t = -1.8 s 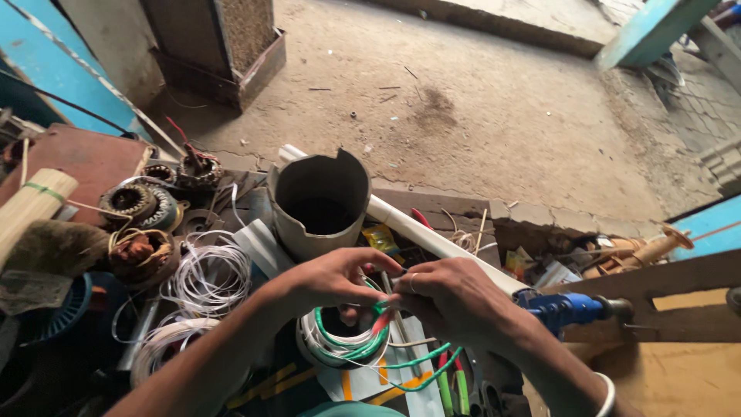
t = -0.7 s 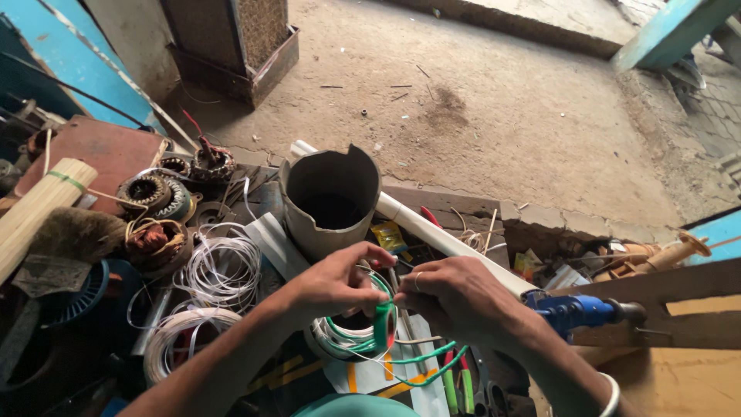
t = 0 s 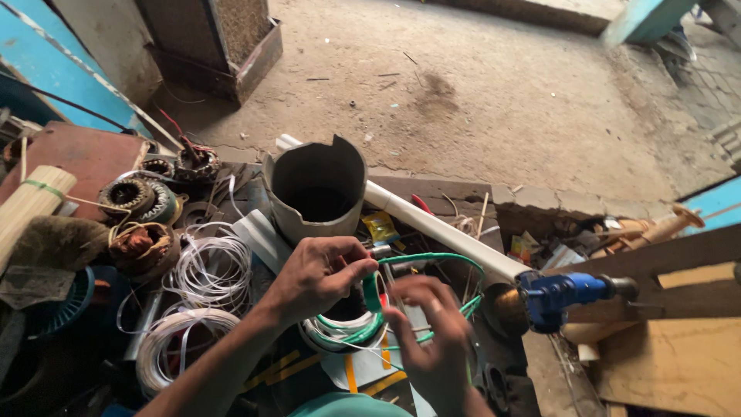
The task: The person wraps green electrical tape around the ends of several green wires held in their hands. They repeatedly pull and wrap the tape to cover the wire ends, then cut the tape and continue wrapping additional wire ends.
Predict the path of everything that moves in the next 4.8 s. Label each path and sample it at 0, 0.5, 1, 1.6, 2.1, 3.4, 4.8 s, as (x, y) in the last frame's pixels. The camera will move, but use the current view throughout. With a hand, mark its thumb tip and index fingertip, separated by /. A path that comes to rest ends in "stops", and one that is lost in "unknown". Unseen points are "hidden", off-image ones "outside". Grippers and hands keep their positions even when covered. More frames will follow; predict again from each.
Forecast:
roll of green electrical tape: (373, 291) hidden hidden (448, 256) (464, 264) (488, 276) (434, 295)
green taped wires joined to a grey cable: (428, 257) (428, 255) (419, 246) (397, 250) (405, 257) (410, 265) (396, 349)
left hand: (370, 265)/(367, 267) (359, 266)/(359, 261) (360, 258)/(358, 263) (338, 257)/(349, 279) (352, 275)/(349, 264) (338, 260)/(346, 274) (328, 342)/(334, 327)
right hand: (387, 305)/(397, 287) (361, 276)/(356, 273) (355, 327)/(345, 320) (418, 275)/(441, 235) (435, 258)/(453, 240) (447, 279)/(467, 262) (409, 306)/(426, 279)

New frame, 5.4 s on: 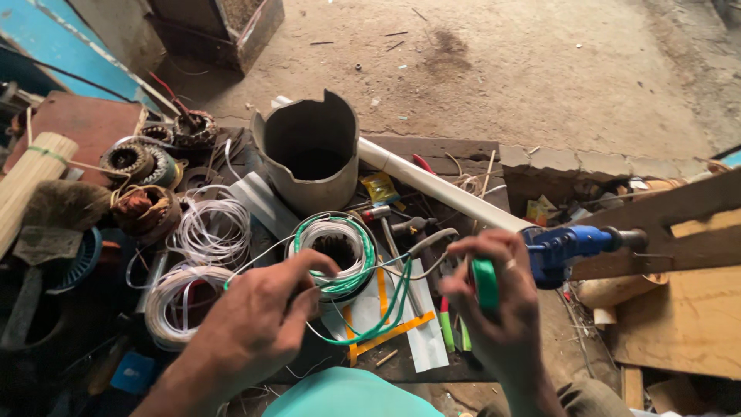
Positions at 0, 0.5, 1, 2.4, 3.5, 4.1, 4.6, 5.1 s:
roll of green electrical tape: (483, 284) (381, 327) (348, 290) (339, 237) (341, 267) (351, 304) (350, 254) (335, 260)
green taped wires joined to a grey cable: (376, 301) (371, 278) (374, 263) (340, 290) (335, 310) (337, 307) (338, 307) (347, 292)
left hand: (317, 296)/(331, 274) (326, 285)/(336, 267) (321, 292)/(326, 251) (326, 290)/(318, 277) (317, 297)/(333, 297) (334, 294)/(319, 282) (325, 284)/(342, 291) (327, 268)/(315, 258)
right hand: (435, 287)/(453, 250) (408, 336)/(373, 321) (360, 308)/(336, 308) (341, 267)/(354, 247) (317, 294)/(337, 264) (340, 271)/(363, 287) (333, 279)/(348, 251) (350, 265)/(349, 259)

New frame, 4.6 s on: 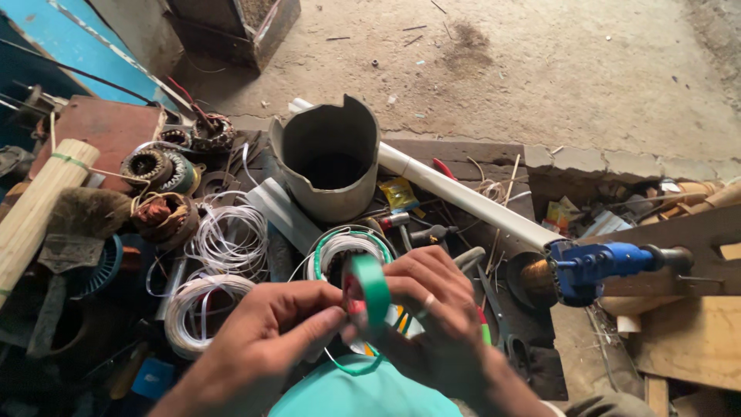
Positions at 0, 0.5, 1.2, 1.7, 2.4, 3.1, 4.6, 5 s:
roll of green electrical tape: (366, 293) (349, 291) (360, 303) (381, 270) (352, 298) (377, 256) (387, 259) (366, 300)
green taped wires joined to a grey cable: (353, 347) (361, 328) (366, 284) (364, 331) (365, 318) (373, 318) (375, 328) (378, 328)
left hand: (338, 318)/(357, 325) (341, 302)/(327, 291) (328, 283)/(331, 282) (339, 309)/(352, 308) (329, 303)/(332, 279) (350, 309)/(341, 301) (346, 307)/(357, 297) (361, 313)/(349, 297)
right hand: (348, 319)/(364, 291) (364, 297)/(364, 290) (356, 330)/(371, 308) (353, 301)/(373, 281) (370, 295)/(370, 279) (364, 277)/(383, 276) (364, 285)/(381, 275) (364, 274)/(377, 286)

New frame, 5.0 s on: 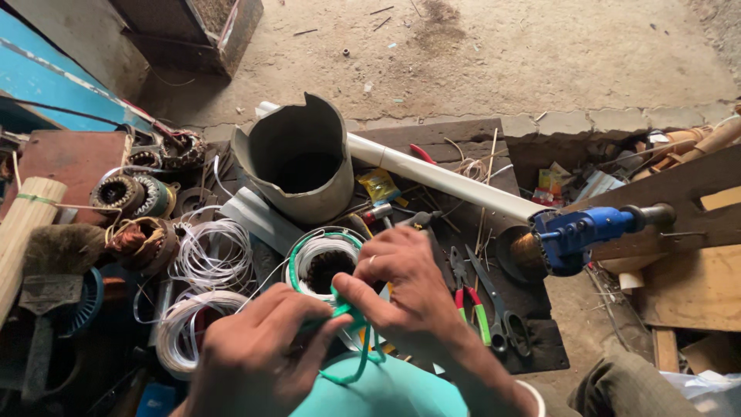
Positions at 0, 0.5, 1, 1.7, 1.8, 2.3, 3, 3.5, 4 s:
roll of green electrical tape: (347, 308) (331, 334) (357, 281) (339, 287) (330, 277) (332, 273) (338, 272) (360, 267) (328, 282)
green taped wires joined to a grey cable: (361, 336) (351, 324) (355, 343) (347, 329) (338, 319) (351, 294) (349, 331) (360, 325) (335, 315)
left hand: (341, 322)/(327, 308) (317, 311)/(322, 299) (329, 313)/(343, 316) (330, 308)/(325, 288) (318, 307)/(320, 279) (324, 295)/(329, 272) (318, 304)/(340, 308) (334, 324)/(336, 309) (307, 305)/(319, 273)
right hand: (342, 283)/(359, 292) (347, 306)/(349, 288) (332, 316)/(352, 284) (344, 278)/(351, 279) (346, 295)/(351, 277) (354, 293)/(354, 265) (332, 327)/(341, 289) (350, 284)/(362, 288) (352, 286)/(352, 272)

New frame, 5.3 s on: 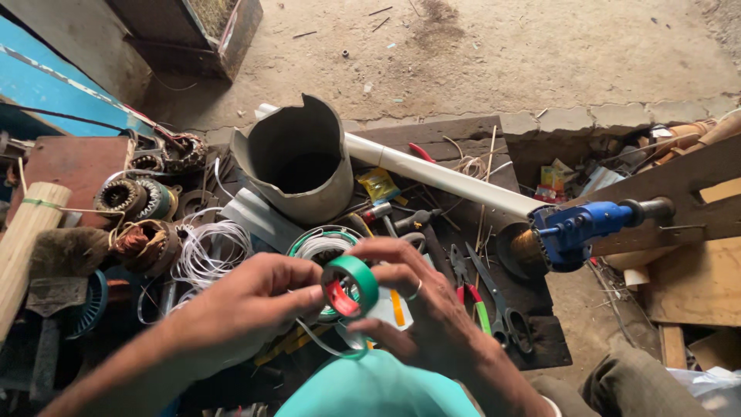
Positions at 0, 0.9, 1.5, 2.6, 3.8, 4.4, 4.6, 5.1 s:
roll of green electrical tape: (350, 287) (328, 278) (314, 286) (357, 270) (333, 305) (334, 298) (333, 298) (332, 339)
green taped wires joined to a grey cable: (345, 334) (343, 313) (330, 288) (342, 310) (343, 309) (346, 293) (351, 295) (319, 296)
left hand: (328, 298)/(341, 312) (310, 307)/(326, 274) (312, 267)/(308, 260) (329, 310)/(334, 322) (303, 298)/(318, 277) (316, 307)/(323, 270) (299, 302)/(320, 271) (302, 325)/(315, 315)
right hand: (349, 325)/(358, 276) (362, 280)/(357, 273) (325, 306)/(344, 248) (342, 300)/(353, 285) (348, 290)/(346, 275) (338, 315)/(345, 268) (343, 308)/(342, 267) (346, 317)/(334, 279)

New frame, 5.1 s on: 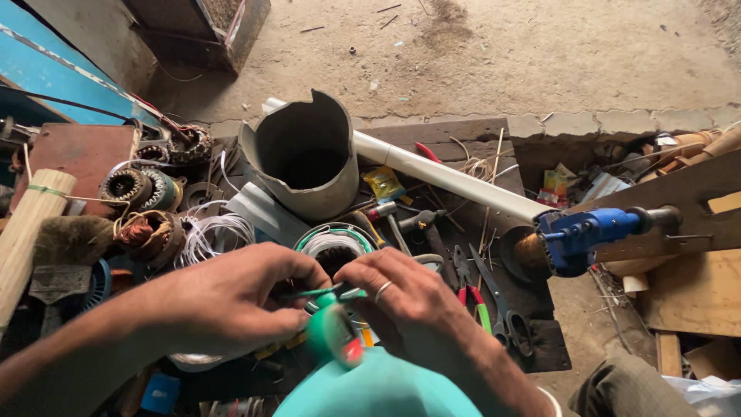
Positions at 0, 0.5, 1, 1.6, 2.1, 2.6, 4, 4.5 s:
roll of green electrical tape: (336, 336) (360, 312) (312, 295) (330, 337) (345, 316) (349, 323) (319, 284) (323, 303)
green taped wires joined to a grey cable: (324, 293) (333, 287) (282, 305) (314, 296) (313, 284) (336, 282) (331, 244) (337, 257)
left hand: (306, 321)/(318, 312) (303, 322)/(327, 268) (321, 285)/(331, 257) (303, 303)/(306, 296) (303, 314)/(309, 298) (302, 337)/(329, 275) (320, 245)/(310, 250) (325, 262)/(320, 274)
right hand: (351, 314)/(340, 276) (352, 313)/(341, 264) (345, 303)/(332, 279) (340, 314)/(327, 279) (339, 318)/(333, 265) (340, 319)/(337, 264) (346, 302)/(340, 286) (355, 277)/(315, 294)

